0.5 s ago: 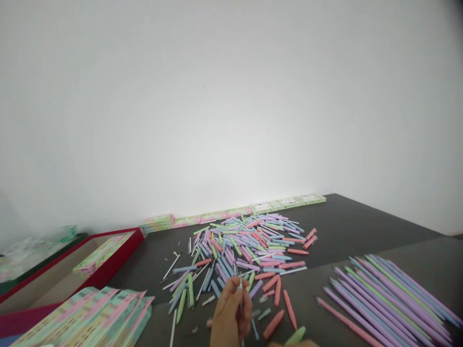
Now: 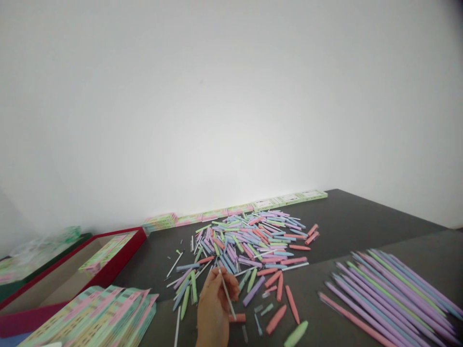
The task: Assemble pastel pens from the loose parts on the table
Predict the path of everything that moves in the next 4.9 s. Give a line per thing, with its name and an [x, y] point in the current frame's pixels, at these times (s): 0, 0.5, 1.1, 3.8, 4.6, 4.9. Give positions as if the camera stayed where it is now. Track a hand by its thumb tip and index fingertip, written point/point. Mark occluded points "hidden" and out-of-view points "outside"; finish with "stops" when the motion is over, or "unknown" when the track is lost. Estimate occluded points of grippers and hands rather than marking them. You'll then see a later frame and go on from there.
white pen refill: [227, 294] [230, 293] [272, 292] [262, 286] [254, 283] [265, 282]
pink tapered pen barrel: [276, 319] [276, 319] [276, 319] [276, 319] [296, 252] [301, 250]
green tapered pen barrel: [296, 334] [288, 322] [280, 307] stops
left hand: [226, 273]/[226, 275] [227, 268]/[227, 272] [241, 314]/[246, 304] [250, 293]/[251, 308] [249, 289]/[247, 305] [254, 290]/[253, 310]

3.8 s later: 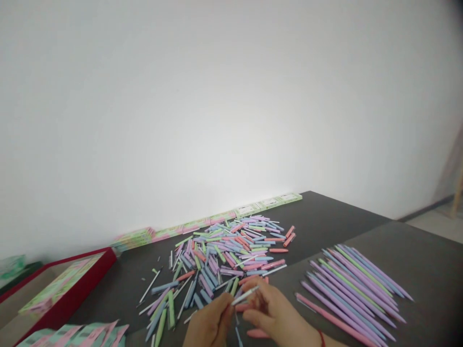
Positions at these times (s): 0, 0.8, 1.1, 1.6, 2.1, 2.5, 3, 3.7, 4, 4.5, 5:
white pen refill: [243, 297] [235, 296] [245, 294] [239, 293] [238, 297] [237, 310] hidden hidden hidden hidden [237, 311]
pink tapered pen barrel: [258, 334] [265, 260] [275, 254] [267, 262] [259, 278] [252, 300] [252, 306] [250, 315] [250, 319] [251, 323] [261, 302]
left hand: [231, 306]/[233, 323] [229, 303]/[229, 321] [233, 303]/[232, 325] [229, 303]/[228, 323] [225, 306]/[227, 323] [230, 313]/[234, 325] [237, 318]/[241, 324] [235, 323]/[241, 321] [237, 327]/[241, 328] [236, 331]/[238, 337] [225, 316]/[225, 333]
right hand: [245, 320]/[243, 305] [266, 252]/[268, 260] [275, 253]/[275, 251] [265, 262]/[263, 271] [257, 277]/[255, 285] [250, 299]/[246, 303] [243, 311]/[247, 319] [250, 320]/[253, 327] [249, 323]/[251, 329] [249, 325]/[253, 338] [261, 305]/[260, 311]

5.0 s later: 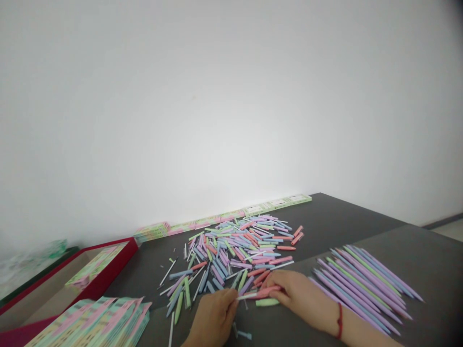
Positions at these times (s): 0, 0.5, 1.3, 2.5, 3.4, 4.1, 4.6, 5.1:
white pen refill: [246, 297] [251, 297] [264, 284] [263, 337] hidden [275, 280] [292, 300] [293, 337]
pink tapered pen barrel: [268, 291] [266, 325] [259, 311] stops
pink straight pen tube: hidden hidden [227, 321] [231, 301] [242, 297] [257, 296] [268, 283] [271, 304]
left hand: [235, 300]/[235, 315] [239, 301]/[238, 316] [240, 302]/[244, 303] [228, 286]/[229, 284] [235, 282]/[232, 282] [254, 313]/[254, 297] [238, 306]/[247, 291] [267, 312]/[275, 303]
right hand: [268, 292]/[267, 297] [260, 331]/[263, 315] [274, 266]/[266, 281] [252, 339]/outside [255, 297]/[251, 318] [260, 280]/[258, 285] [267, 264]/[282, 285] [259, 289]/[272, 305]

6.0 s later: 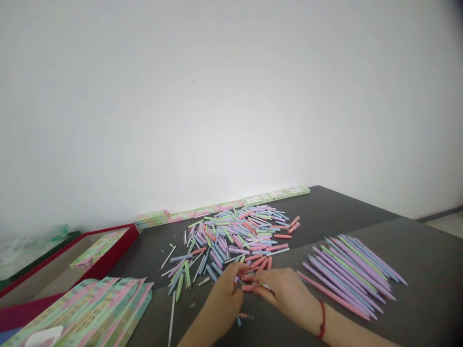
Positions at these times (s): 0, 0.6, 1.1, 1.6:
white pen refill: [265, 286] [282, 291] [283, 296] [281, 296]
pink straight pen tube: [248, 278] [257, 297] [258, 284] [259, 283]
left hand: [234, 294]/[249, 270] [226, 317]/[231, 317] unknown
right hand: [251, 288]/[247, 283] [252, 270]/[262, 282] [259, 265]/[262, 282] [260, 263]/[265, 277]

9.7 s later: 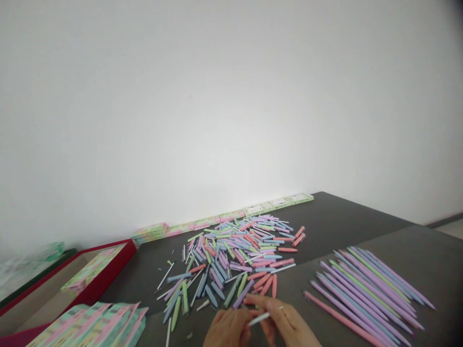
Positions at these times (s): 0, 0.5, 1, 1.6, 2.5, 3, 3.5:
white pen refill: [258, 319] hidden hidden [233, 308] [235, 318] hidden hidden
pink tapered pen barrel: hidden hidden [257, 313] [259, 307] [251, 317] [250, 322] [251, 324]

